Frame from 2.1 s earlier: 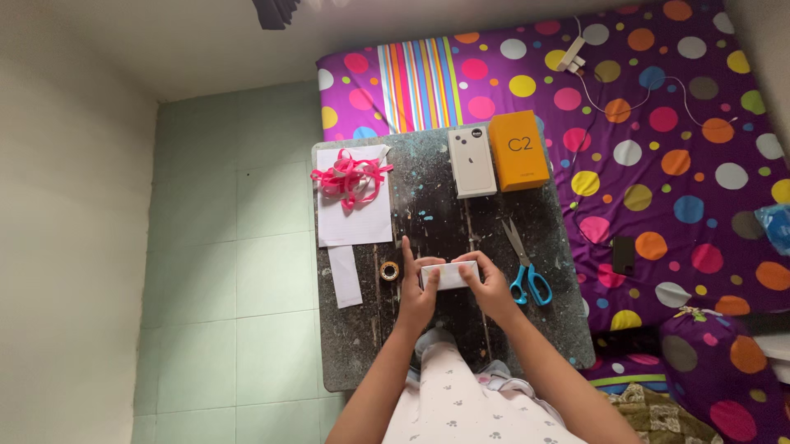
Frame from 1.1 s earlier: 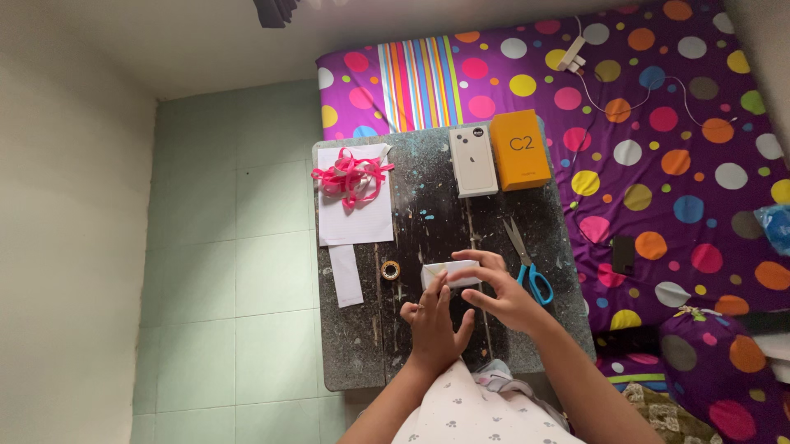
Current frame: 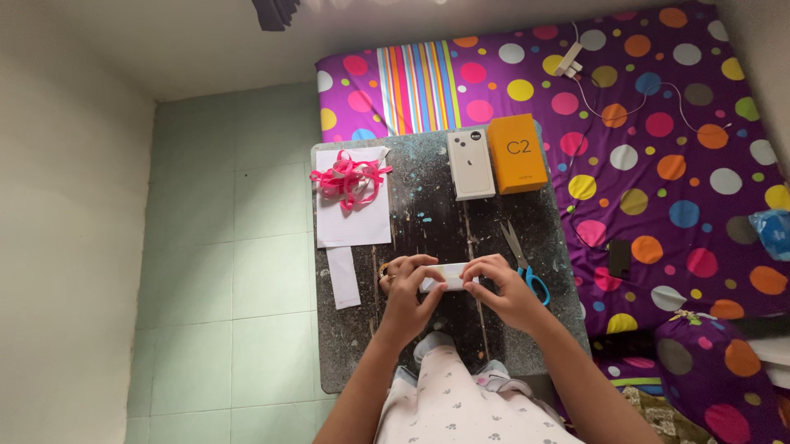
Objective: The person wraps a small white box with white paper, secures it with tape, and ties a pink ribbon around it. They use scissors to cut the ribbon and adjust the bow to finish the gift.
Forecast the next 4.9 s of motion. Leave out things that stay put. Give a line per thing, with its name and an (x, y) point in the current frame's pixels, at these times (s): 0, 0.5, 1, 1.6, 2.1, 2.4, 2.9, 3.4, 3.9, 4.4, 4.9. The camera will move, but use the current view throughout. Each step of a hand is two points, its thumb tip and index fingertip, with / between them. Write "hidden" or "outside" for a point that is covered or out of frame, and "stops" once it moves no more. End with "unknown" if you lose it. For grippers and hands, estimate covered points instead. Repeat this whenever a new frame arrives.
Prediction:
right hand: (466, 288)/(467, 284) (465, 285)/(467, 281) (463, 278)/(465, 275) (467, 275)/(465, 251) (467, 280)/(472, 278) (465, 281)/(469, 278) (467, 280)/(470, 279) (465, 279)/(472, 278) (459, 283)/(462, 270) (459, 279)/(465, 274) (456, 275)/(461, 259)

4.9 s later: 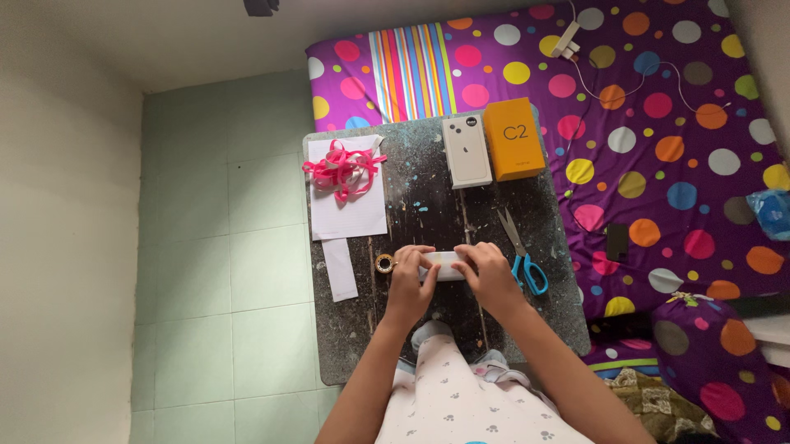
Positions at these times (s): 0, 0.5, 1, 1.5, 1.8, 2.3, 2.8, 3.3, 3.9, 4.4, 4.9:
small box wrapped in white paper: (446, 265) (446, 266) (446, 264) (447, 265) (448, 266) (447, 258) (470, 297) (451, 274) (442, 255) stops
left hand: (438, 266)/(429, 269) (437, 265)/(426, 266) (432, 259)/(425, 255) (440, 255)/(435, 256) (434, 254)/(435, 255) (441, 259)/(431, 247) (422, 248)/(429, 242) (426, 252)/(430, 240) (423, 256)/(420, 234) (390, 286)/(370, 246) (403, 260)/(388, 239)
right hand: (454, 265)/(458, 249) (454, 264)/(457, 253) (455, 257)/(456, 254) (447, 257)/(456, 254) (453, 253)/(456, 255) (454, 271)/(461, 240) (469, 247)/(468, 230) (463, 258)/(457, 239) (462, 257)/(462, 229) (497, 245)/(497, 228) (476, 248)/(473, 227)

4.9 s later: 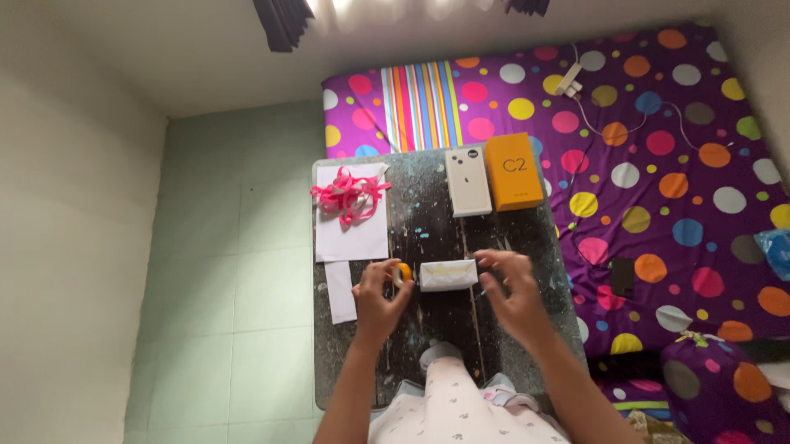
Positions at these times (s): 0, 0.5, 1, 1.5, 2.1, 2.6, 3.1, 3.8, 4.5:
small tape roll with orange core: (401, 274) (441, 261) (445, 257) (448, 250) (457, 254) (456, 261) (455, 255) (454, 259) (452, 263)
left hand: (411, 285)/(397, 264) (450, 276)/(433, 247) (455, 270)/(438, 247) (454, 266)/(442, 238) (458, 270)/(443, 245) (459, 274)/(445, 250) (459, 270)/(446, 246) (458, 274)/(448, 251) (460, 279)/(448, 249)
right hand: (483, 276)/(481, 255) (448, 266)/(448, 247) (448, 264)/(453, 254) (452, 259)/(458, 253) (449, 253)/(460, 247) (442, 258)/(454, 254) (444, 255)/(453, 249) (443, 257)/(452, 251) (462, 262)/(459, 249)

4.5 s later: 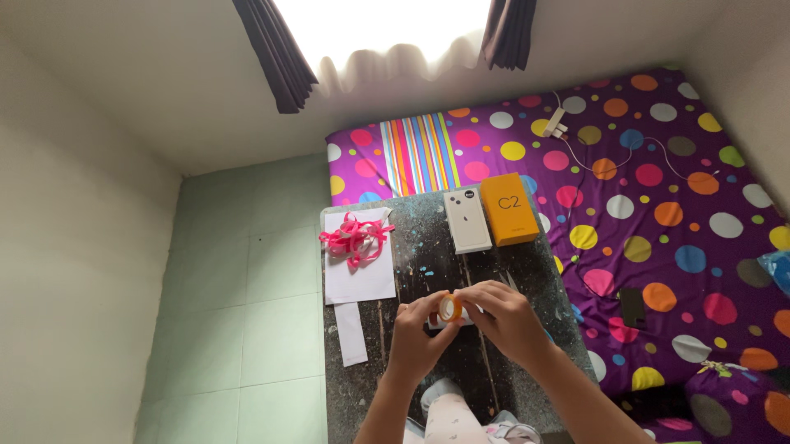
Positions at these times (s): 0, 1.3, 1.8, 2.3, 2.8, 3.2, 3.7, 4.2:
small tape roll with orange core: (451, 308) (458, 319) (448, 321) (438, 324) (428, 326) (434, 329) (439, 334) (441, 335)
blue-handled scissors: (525, 320) (525, 320) (525, 320) (525, 320) (523, 317) (542, 323) (520, 323) (516, 320)
left hand: (462, 323)/(448, 294) (464, 336)/(453, 313) (455, 323)/(449, 304) (448, 315)/(452, 302) (426, 310)/(434, 290) (435, 313)/(440, 291) (441, 315)/(448, 294) (444, 316)/(449, 294)
right hand: (463, 306)/(459, 294) (469, 316)/(467, 310) (463, 304)/(467, 299) (484, 279)/(493, 271) (522, 345)/(540, 333) (559, 359)/(540, 324) (544, 356)/(524, 326) (543, 353)/(521, 323)

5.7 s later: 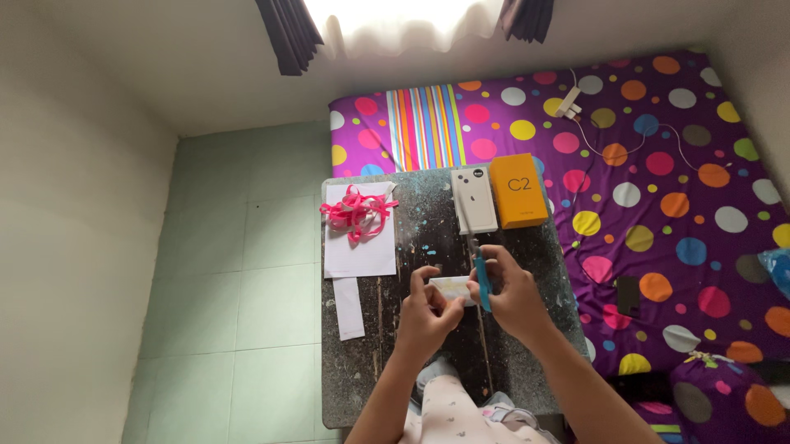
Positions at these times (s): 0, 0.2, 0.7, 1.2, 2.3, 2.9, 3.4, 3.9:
small box wrapped in white paper: (453, 290) (453, 290) (453, 290) (453, 290) (453, 290) (453, 290) (434, 262) (433, 259)
small tape roll with orange core: hidden (452, 329) (445, 317) (445, 313) (403, 307) (400, 313) stops
blue-handled scissors: (476, 255) (472, 256) (537, 297) (526, 319) (542, 313) (530, 304) (526, 289) (526, 289)
left hand: (459, 302)/(438, 272) (463, 308)/(442, 268) (455, 313)/(417, 259) (455, 314)/(415, 261) (412, 303)/(382, 272) (415, 304)/(390, 277) (431, 286)/(392, 263) (435, 288)/(393, 261)
right hand: (470, 285)/(477, 256) (463, 285)/(471, 255) (553, 333)/(535, 304) (555, 354)/(526, 314) (548, 350)/(550, 320) (524, 335)/(544, 313) (462, 277)/(464, 270) (464, 280)/(465, 267)

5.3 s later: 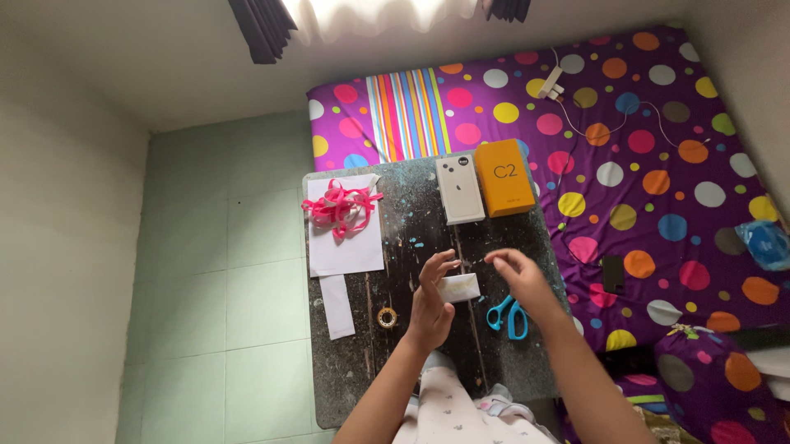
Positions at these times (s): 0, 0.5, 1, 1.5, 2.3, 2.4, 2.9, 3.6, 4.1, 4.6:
small box wrapped in white paper: hidden hidden hidden (464, 307) (460, 305) (458, 303) (451, 302) hidden (414, 317) (414, 315)
left hand: (451, 305)/(438, 253) (467, 302)/(453, 260) (452, 291)/(435, 255) (454, 293)/(440, 254) (468, 302)/(454, 260) (470, 303)/(456, 259) (443, 295)/(433, 253) (437, 299)/(430, 253) (415, 298)/(425, 268) (423, 297)/(427, 271)
right hand: (495, 261)/(487, 257) (468, 264)/(469, 266) (475, 286)/(479, 284) (471, 283)/(476, 281) (467, 282)/(482, 285) (468, 283)/(485, 285) (468, 279)/(478, 271) (443, 257)/(438, 259) (447, 289)/(443, 287) (440, 288)/(438, 287)

